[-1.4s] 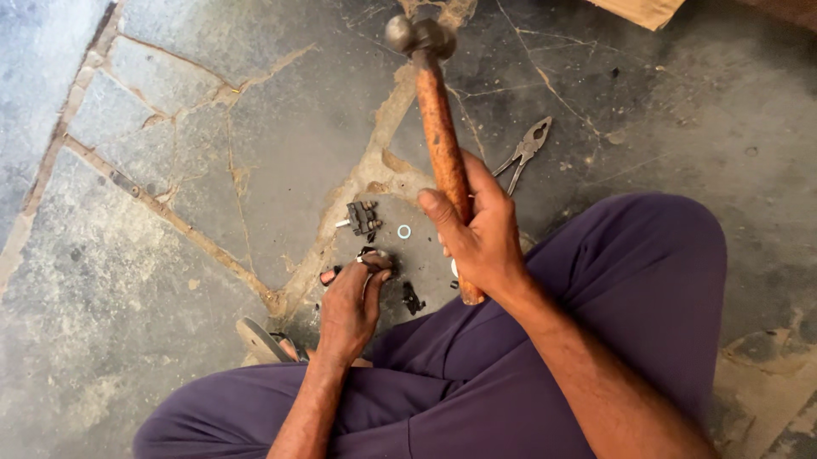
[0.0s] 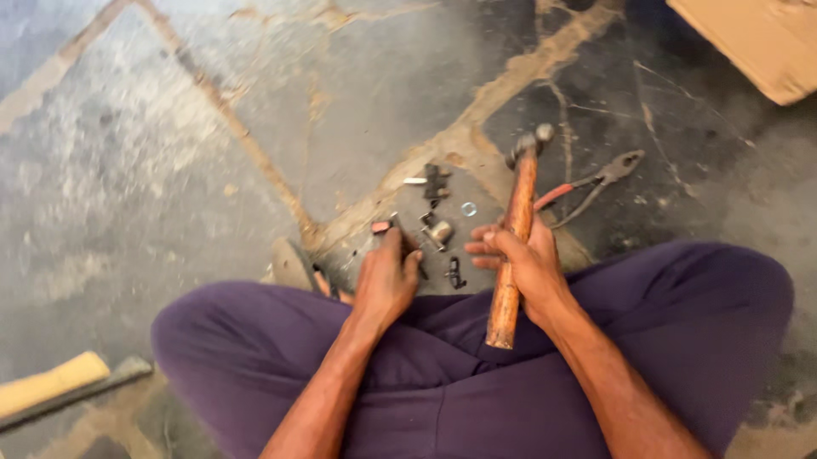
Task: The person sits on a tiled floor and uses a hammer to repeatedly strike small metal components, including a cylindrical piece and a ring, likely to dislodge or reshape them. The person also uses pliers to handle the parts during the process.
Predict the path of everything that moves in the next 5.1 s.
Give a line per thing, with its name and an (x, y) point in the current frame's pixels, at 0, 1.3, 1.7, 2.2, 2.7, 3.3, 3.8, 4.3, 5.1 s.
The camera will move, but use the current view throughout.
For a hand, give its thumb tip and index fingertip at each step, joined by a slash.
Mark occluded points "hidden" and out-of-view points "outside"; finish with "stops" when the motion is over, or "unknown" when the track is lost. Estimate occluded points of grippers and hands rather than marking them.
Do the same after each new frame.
ball-peen hammer with wooden handle: (518, 223) (493, 235) (507, 230) (511, 231) (509, 230) (511, 225) (510, 224) (502, 227) (532, 220)
long steel nail: (408, 246) (417, 204) (393, 203) (419, 226) (429, 227) (445, 227) (440, 226) (442, 226) hidden
left hand: (416, 252)/(406, 247) (451, 221)/(428, 223) (405, 197)/(402, 211) (419, 218)/(419, 218) (433, 226)/(428, 224) (448, 229)/(435, 230) (444, 229)/(432, 227) (442, 233)/(433, 228) (459, 259)/(462, 226)
right hand: (492, 236)/(497, 222) (479, 258)/(476, 238) (492, 247)/(491, 232) (495, 245)/(494, 231) (494, 245)/(494, 232) (493, 245)/(494, 225) (490, 244)/(494, 225) (485, 249)/(487, 229) (501, 231)/(508, 207)

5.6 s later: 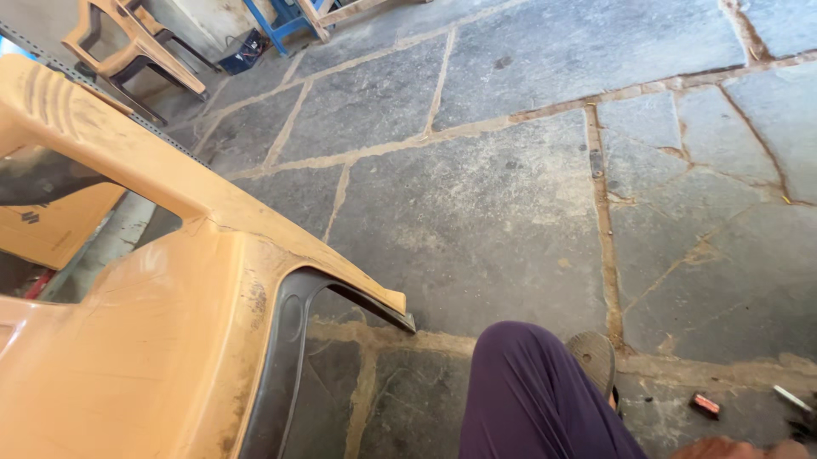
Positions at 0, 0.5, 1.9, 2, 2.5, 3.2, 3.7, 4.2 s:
long steel nail: hidden hidden (804, 456) (803, 447) outside outside outside outside
left hand: outside outside outside/(787, 449) outside/(790, 443) outside outside outside/(771, 433) outside

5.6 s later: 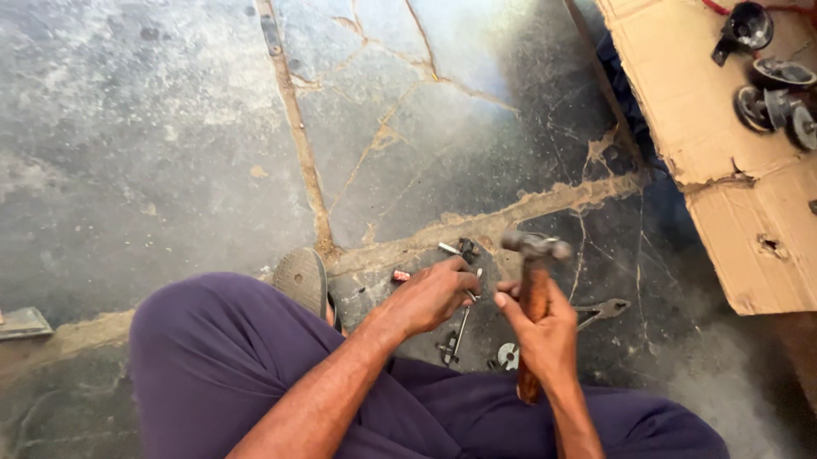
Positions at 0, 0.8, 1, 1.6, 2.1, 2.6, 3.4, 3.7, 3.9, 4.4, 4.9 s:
ball-peen hammer with wooden handle: (534, 306) (505, 286) (446, 261) (440, 264) (449, 252) (472, 274) (461, 284) (541, 299) (547, 307) stops
cylindrical metal part with flange: (468, 288) (449, 261) (405, 240) (404, 239) (421, 224) (422, 206) (428, 206) (425, 224) (424, 248) (414, 270) (431, 298)
long steel nail: (465, 319) (465, 319) (465, 319) (465, 319) (465, 319) (465, 319) (465, 319) (465, 319) (465, 319) (465, 319) (498, 308)
left hand: (468, 302)/(475, 293) (454, 288)/(441, 250) (416, 252)/(405, 234) (408, 251)/(401, 244) (417, 240)/(417, 223) (414, 224)/(411, 206) (422, 228)/(420, 212) (427, 240)/(419, 228) (419, 266)/(417, 256) (386, 263)/(417, 226) (424, 284)/(428, 278)
right hand: (502, 294)/(512, 281) (473, 272)/(481, 267) (424, 242)/(430, 239) (418, 248)/(431, 244) (429, 234)/(443, 233) (450, 263)/(473, 246) (451, 276)/(468, 249) (517, 277)/(537, 249) (517, 284)/(536, 256) (451, 313)/(480, 313) (495, 321)/(510, 314)

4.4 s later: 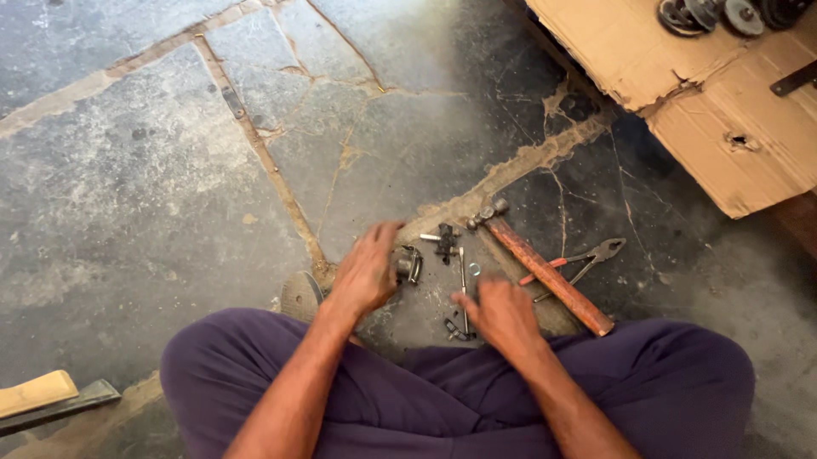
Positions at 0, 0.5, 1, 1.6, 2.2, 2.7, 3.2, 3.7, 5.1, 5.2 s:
ball-peen hammer with wooden handle: (541, 269) (541, 269) (541, 269) (541, 269) (541, 269) (541, 269) (537, 268) (551, 229) (520, 330) (512, 327)
cylindrical metal part with flange: (408, 266) (433, 288) (435, 277) (440, 284) (442, 282) hidden hidden hidden hidden hidden
long steel nail: (463, 289) (495, 280) (514, 265) (475, 287) (467, 288) (470, 286) (463, 276) (463, 277) (459, 287) (457, 286)
left hand: (382, 267)/(399, 225) (423, 277)/(427, 270) (421, 294)/(427, 275) (432, 301)/(442, 266) (438, 302)/(442, 267) (453, 292)/(459, 274) (451, 292)/(451, 280) stops
right hand: (459, 297)/(487, 290) (504, 294)/(518, 284) (510, 269)/(513, 257) (468, 290)/(471, 285) (462, 291)/(465, 285) (461, 291)/(463, 284) (504, 273)/(528, 240) (542, 241)/(562, 215) (512, 352)/(531, 292) (508, 354)/(521, 294)

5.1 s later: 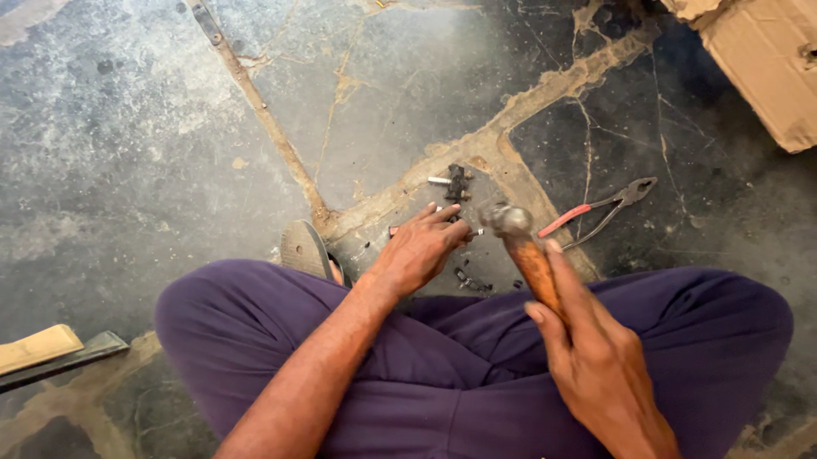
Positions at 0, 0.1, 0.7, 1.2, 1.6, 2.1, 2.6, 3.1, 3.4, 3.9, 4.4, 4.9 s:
ball-peen hammer with wooden handle: (541, 283) (530, 279) (524, 277) (534, 281) (633, 316) (553, 277) (548, 278) (544, 276) (541, 276) stops
long steel nail: (471, 235) (469, 234) (470, 234) (470, 234) (474, 233) (462, 211) (462, 213) (463, 217) (455, 209) (465, 234) (469, 226) (471, 225)
left hand: (455, 243)/(465, 233) (457, 242)/(465, 231) (457, 242)/(467, 231) (454, 246)/(464, 237) (449, 249)/(465, 238) (455, 227)/(458, 222) (461, 233)/(456, 229) (459, 238)/(457, 233) (457, 231)/(454, 227) (464, 244)/(465, 236) stops
right hand: (530, 305)/(553, 241) (524, 306)/(541, 243) (521, 304)/(535, 245) (529, 304)/(547, 246) (604, 319)/(627, 269) (548, 301)/(575, 241) (543, 302)/(567, 245) (538, 297)/(560, 239) (536, 299)/(558, 242) (530, 302)/(551, 245) stops

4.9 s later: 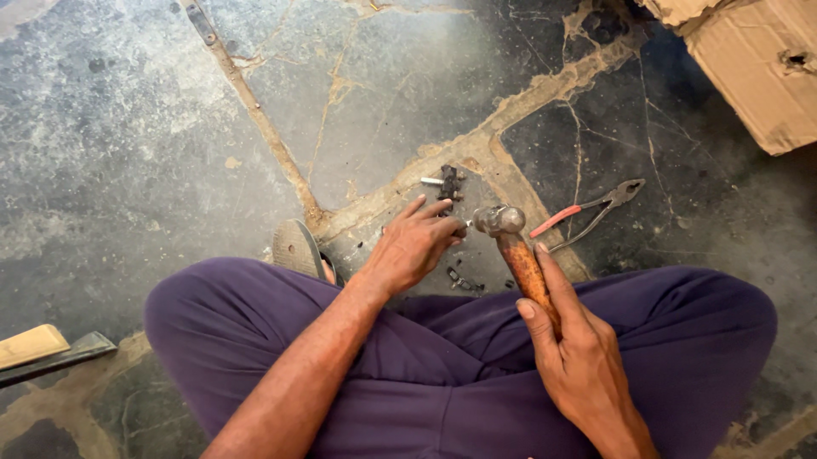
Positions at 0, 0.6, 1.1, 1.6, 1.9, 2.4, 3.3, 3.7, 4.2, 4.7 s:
ball-peen hammer with wooden handle: (529, 278) (533, 280) (517, 277) (527, 277) (545, 277) (548, 276) (537, 288) (538, 285) (516, 274) (564, 264)
right hand: (524, 303)/(545, 246) (525, 305)/(548, 247) (516, 303)/(533, 246) (528, 293)/(554, 235) (539, 299)/(564, 241) (541, 299)/(566, 242) (530, 309)/(552, 250) (531, 309)/(555, 251) (515, 298)/(530, 242) (557, 285)/(583, 225)

